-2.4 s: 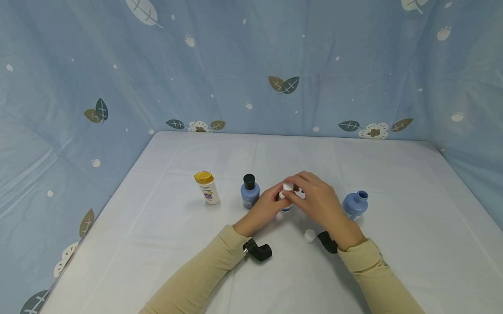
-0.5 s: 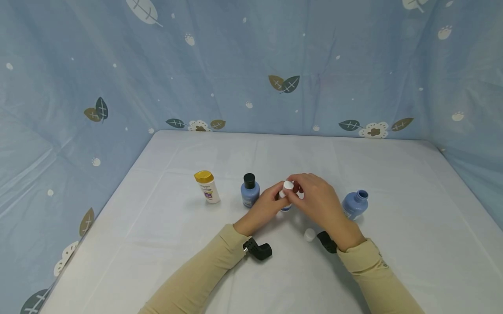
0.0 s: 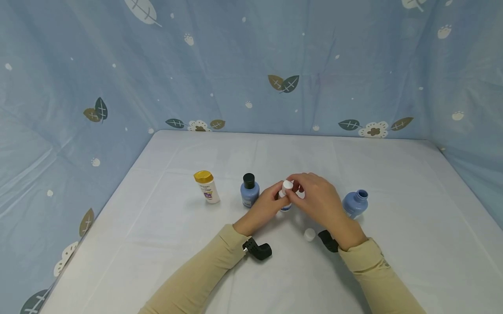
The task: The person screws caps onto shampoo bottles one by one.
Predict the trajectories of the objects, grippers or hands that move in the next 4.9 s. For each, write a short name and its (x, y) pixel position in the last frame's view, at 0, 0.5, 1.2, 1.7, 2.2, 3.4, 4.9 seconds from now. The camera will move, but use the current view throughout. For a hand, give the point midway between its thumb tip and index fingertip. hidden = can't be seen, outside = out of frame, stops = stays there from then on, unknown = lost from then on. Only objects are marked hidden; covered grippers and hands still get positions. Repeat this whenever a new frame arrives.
left hand: (292, 195) (292, 196) (291, 196) (292, 194) (292, 194) (293, 193) (292, 182)
right hand: (287, 188) (286, 188) (287, 189) (287, 189) (285, 190) (286, 189) (295, 176)

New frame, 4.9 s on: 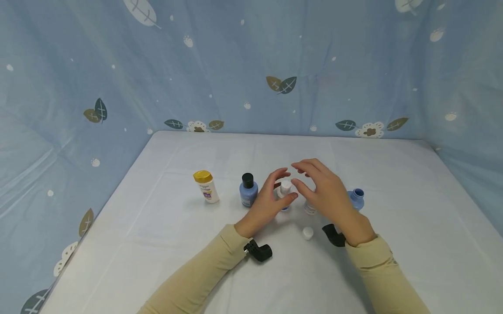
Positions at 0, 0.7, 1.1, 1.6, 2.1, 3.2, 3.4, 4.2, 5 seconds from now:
white bottle cap: (307, 233) (307, 233) (310, 231) (315, 228) (319, 225) (320, 189) stops
left hand: (291, 182) (313, 193) (321, 194) stops
right hand: (292, 175) (325, 191) (318, 231) (308, 239) (315, 229) (317, 192) stops

